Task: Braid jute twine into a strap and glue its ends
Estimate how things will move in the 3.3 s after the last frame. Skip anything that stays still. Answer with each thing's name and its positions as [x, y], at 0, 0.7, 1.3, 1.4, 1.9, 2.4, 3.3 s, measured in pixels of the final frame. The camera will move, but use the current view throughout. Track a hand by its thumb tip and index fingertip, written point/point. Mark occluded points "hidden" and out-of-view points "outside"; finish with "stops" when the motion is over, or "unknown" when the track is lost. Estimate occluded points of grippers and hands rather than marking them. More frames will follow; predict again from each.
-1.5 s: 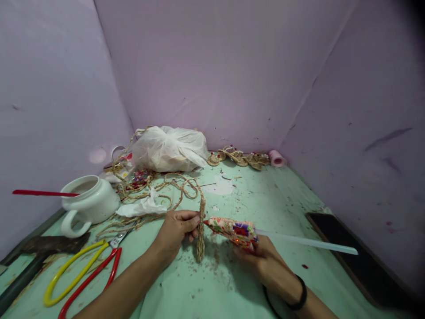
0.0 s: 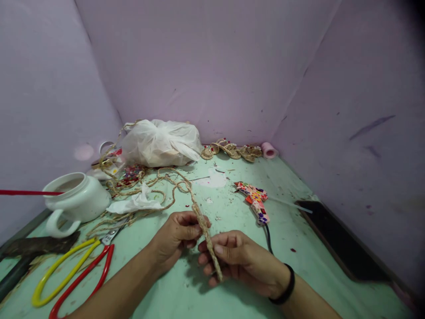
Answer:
braided jute twine strap: [207, 239] [231, 244] [221, 234] [221, 234] [217, 236] [215, 241] [222, 239]
left hand: [207, 231]/[208, 225] [187, 206]/[201, 195] [195, 208]/[194, 211] [193, 206]/[193, 211] [207, 218]/[202, 228] [214, 225]/[206, 229] [216, 227]/[211, 218]
right hand: [213, 251]/[201, 255] [237, 254]/[239, 257] [226, 248]/[224, 253] [226, 248]/[224, 253] [218, 248]/[213, 251] [215, 251]/[210, 258] [221, 247]/[219, 257]

